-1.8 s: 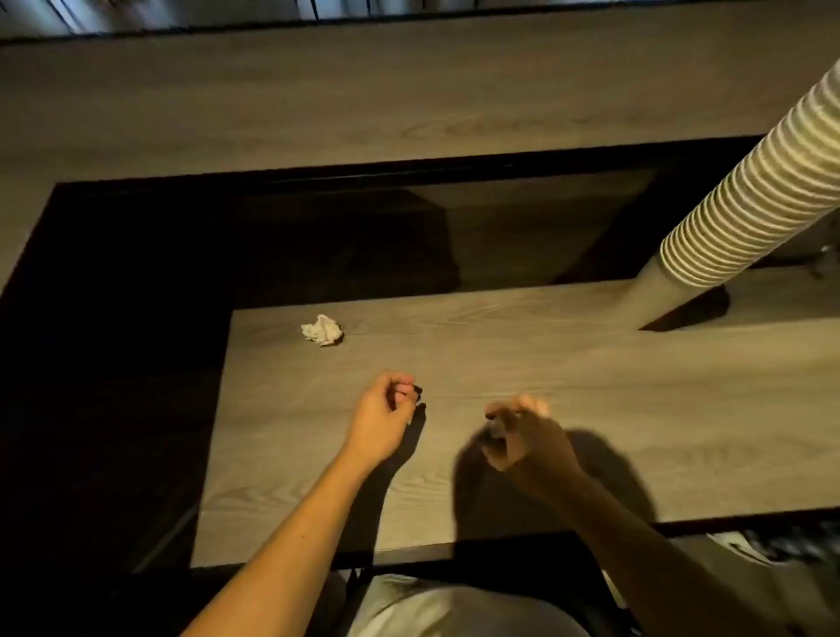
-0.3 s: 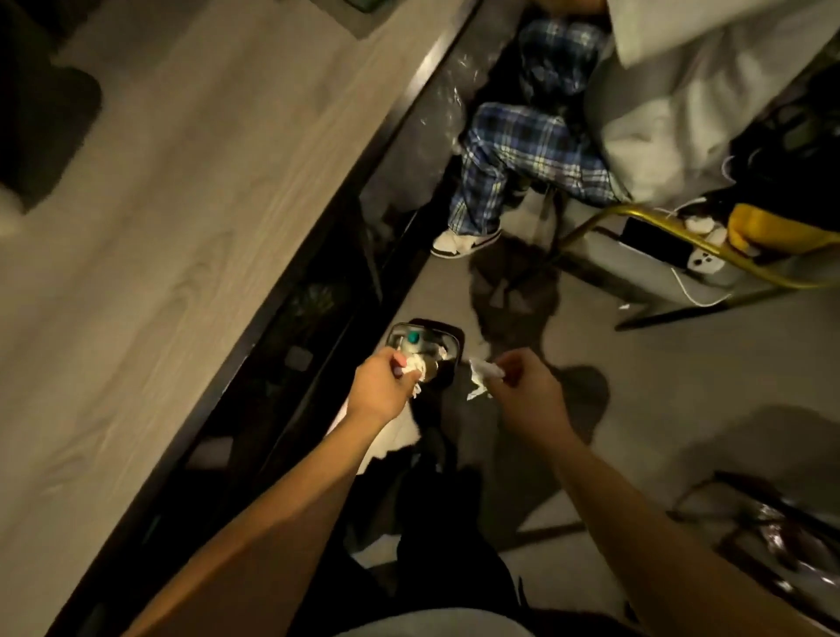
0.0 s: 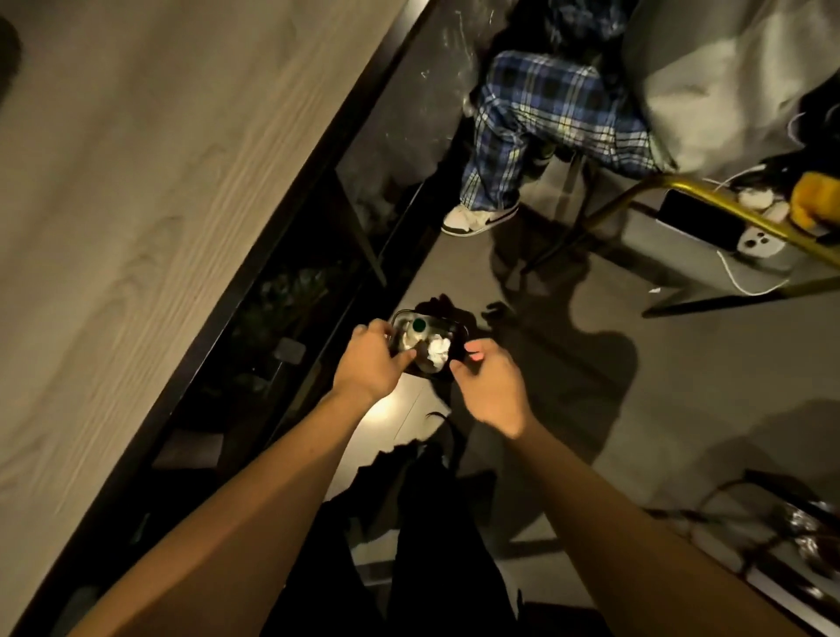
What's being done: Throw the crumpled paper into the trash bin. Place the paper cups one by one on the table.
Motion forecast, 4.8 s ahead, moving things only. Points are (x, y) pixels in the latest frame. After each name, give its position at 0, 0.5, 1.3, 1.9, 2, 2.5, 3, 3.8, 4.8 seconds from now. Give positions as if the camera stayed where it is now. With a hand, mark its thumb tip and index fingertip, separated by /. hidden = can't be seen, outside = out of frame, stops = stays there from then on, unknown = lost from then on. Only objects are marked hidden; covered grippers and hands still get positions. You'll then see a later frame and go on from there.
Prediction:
left hand: (413, 350)/(391, 329) (338, 335)/(341, 333) unknown
right hand: (452, 363)/(465, 348) (383, 363)/(386, 350) unknown

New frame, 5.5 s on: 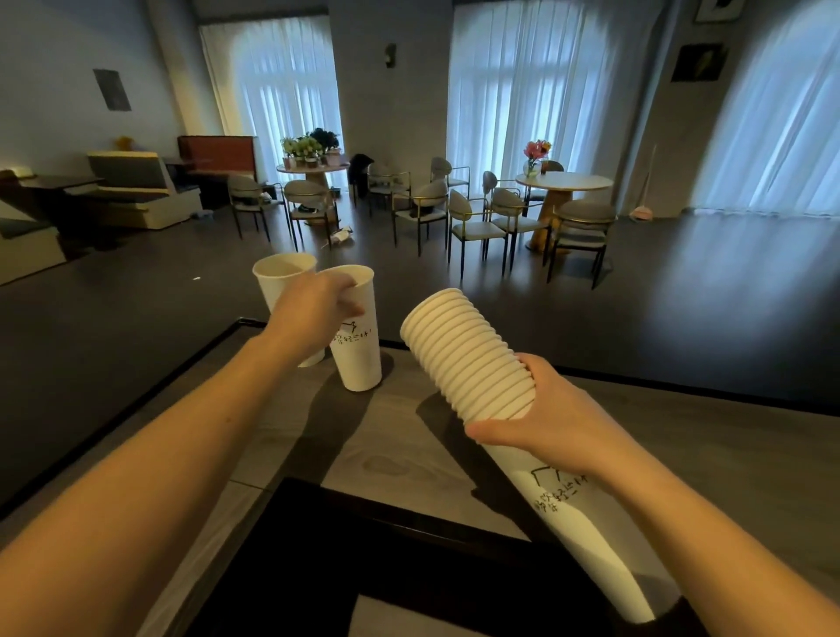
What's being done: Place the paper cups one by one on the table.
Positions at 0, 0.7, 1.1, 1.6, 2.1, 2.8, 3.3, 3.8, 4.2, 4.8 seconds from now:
tall stack of paper cups: (525, 444) (513, 426) (580, 436) (600, 441) (590, 434) (683, 475) (664, 458) (706, 461) (774, 482) (776, 477)
white paper cup: (354, 328) (352, 310) stops
white paper cup: hidden hidden (448, 268) (424, 326) (419, 310) stops
white paper cup: hidden hidden hidden hidden hidden (491, 345) (484, 329) (479, 312) stops
left hand: (360, 307)/(348, 306) (431, 268)/(445, 293) (448, 240)/(437, 227) (437, 310)/(429, 304) (490, 255)/(492, 269) (505, 310)/(502, 303) (504, 300)/(503, 270) (611, 328)/(611, 333) (589, 307)/(576, 300) (628, 288)/(617, 251)
right hand: (467, 433)/(498, 357) (458, 416)/(489, 340) (522, 440)/(547, 347) (538, 434)/(563, 357) (531, 424)/(561, 342) (614, 460)/(633, 366) (604, 442)/(628, 357) (641, 459)/(662, 355) (696, 461)/(725, 363) (708, 460)/(717, 362)

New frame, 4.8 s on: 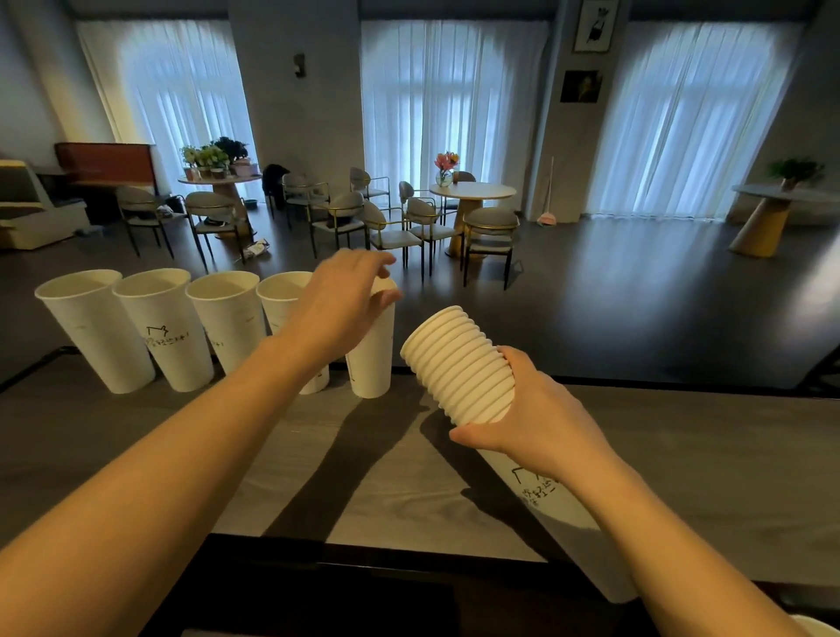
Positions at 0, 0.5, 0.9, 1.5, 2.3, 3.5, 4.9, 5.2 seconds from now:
tall stack of paper cups: (512, 447) (529, 439) (611, 462) (609, 456) (657, 463) (742, 462) outside outside
white paper cup: hidden (433, 303) (466, 284) (441, 344) (431, 336) stops
white paper cup: hidden hidden hidden hidden (521, 288) (503, 332) stops
white paper cup: hidden hidden hidden hidden hidden (635, 329) (575, 334) (575, 334)
left hand: (402, 289)/(396, 255) (444, 305)/(438, 302) (447, 239)/(437, 230) (462, 322)/(455, 296) (522, 262)/(509, 247) (663, 342)/(652, 337) (781, 358)/(774, 368) (758, 275)/(730, 263)
right hand: (449, 439)/(484, 350) (464, 438)/(501, 339) (539, 443)/(569, 359) (540, 429)/(569, 353) (584, 441)/(599, 354) (666, 452)/(679, 348) (736, 459)/(754, 361) (779, 474)/(807, 385)

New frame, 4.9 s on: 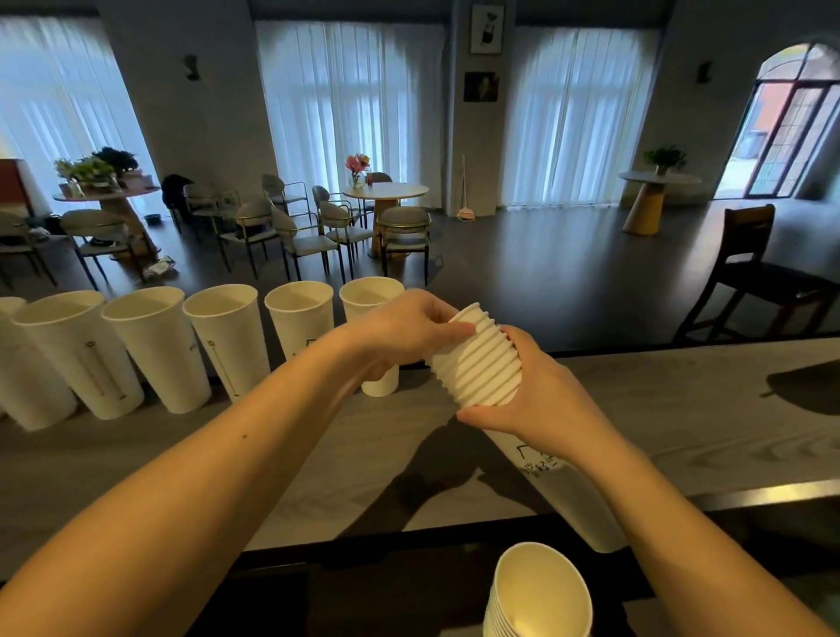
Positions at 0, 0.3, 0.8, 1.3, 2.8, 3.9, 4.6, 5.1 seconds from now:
tall stack of paper cups: (525, 431) (573, 449) (571, 436) (581, 438) (436, 477) outside outside outside
white paper cup: hidden (462, 286) (445, 332) (130, 397) stops
left hand: (474, 325)/(479, 334) (458, 255)/(445, 246) (458, 317)/(454, 295) (547, 321)/(546, 342) (371, 308)/(386, 335) outside outside outside
right hand: (455, 417)/(483, 329) (502, 424)/(538, 345) (506, 405)/(544, 336) (511, 407)/(548, 329) (348, 442)/(389, 350) outside outside outside

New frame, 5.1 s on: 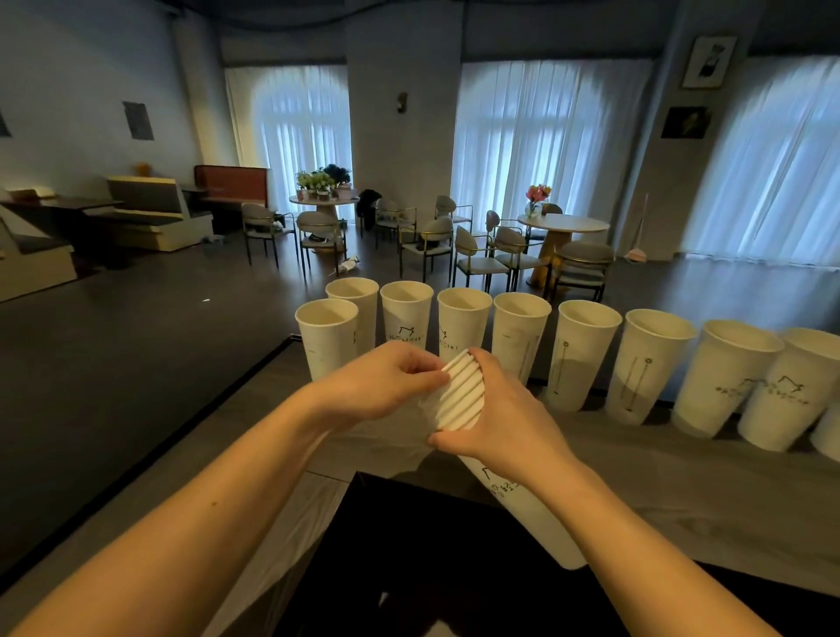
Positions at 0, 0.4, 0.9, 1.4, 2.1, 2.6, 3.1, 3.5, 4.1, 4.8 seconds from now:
tall stack of paper cups: (501, 462) (546, 474) (532, 455) (554, 464) (617, 477) (623, 476) (675, 489) (678, 492) (697, 481) (759, 502)
white paper cup: hidden (412, 333) (395, 360) (395, 350) stops
white paper cup: hidden hidden hidden hidden hidden hidden (588, 345) (539, 379) (541, 362) (541, 362)
left hand: (449, 374)/(462, 391) (411, 307)/(413, 308) (406, 338)/(412, 325) (510, 383)/(509, 406) (479, 359)/(480, 344) (590, 372)/(582, 402) (570, 318)/(557, 317) (552, 367)/(546, 352) (672, 383)/(663, 408) (662, 352)/(649, 345)
right hand: (426, 439)/(464, 343) (472, 446)/(514, 359) (460, 425)/(502, 339) (471, 436)/(506, 352) (539, 435)/(575, 360) (544, 434)/(565, 366) (594, 447)/(616, 369) (603, 441)/(633, 368) (613, 427)/(642, 367) (684, 465)/(714, 398)

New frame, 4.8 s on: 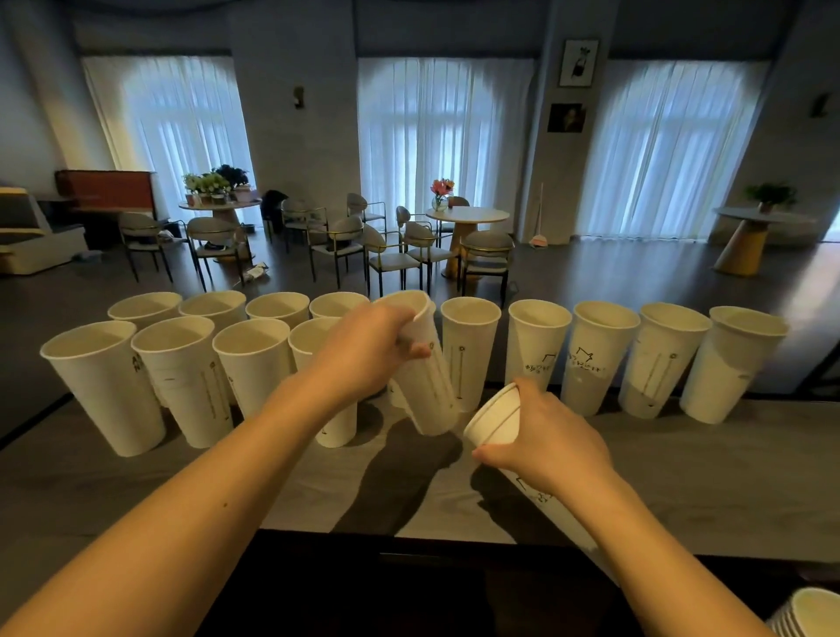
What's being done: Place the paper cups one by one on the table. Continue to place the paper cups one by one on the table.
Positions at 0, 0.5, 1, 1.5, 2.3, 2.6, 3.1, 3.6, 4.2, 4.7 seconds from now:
tall stack of paper cups: (533, 475) (522, 471) (518, 423) hidden hidden hidden hidden hidden hidden hidden
short stack of paper cups: (807, 616) (807, 616) (807, 616) (807, 616) (807, 616) (807, 616) outside outside outside (794, 560)
white paper cup: (420, 365) (400, 395) (357, 385) stops
white paper cup: hidden hidden (495, 370) (464, 400) (468, 395) (423, 386) stops
white paper cup: hidden hidden hidden (550, 405) (540, 397) (498, 388) stops
left hand: (433, 343)/(423, 337) (433, 372)/(430, 336) (508, 375)/(510, 372) (497, 380)/(498, 364) (499, 387)/(495, 343) (565, 500)/(560, 456) outside outside outside outside
right hand: (468, 451)/(503, 379) (457, 437)/(496, 359) (466, 436)/(515, 337) (529, 382)/(591, 338) (520, 381)/(580, 331) (572, 496)/(606, 432) outside outside outside outside/(824, 426)

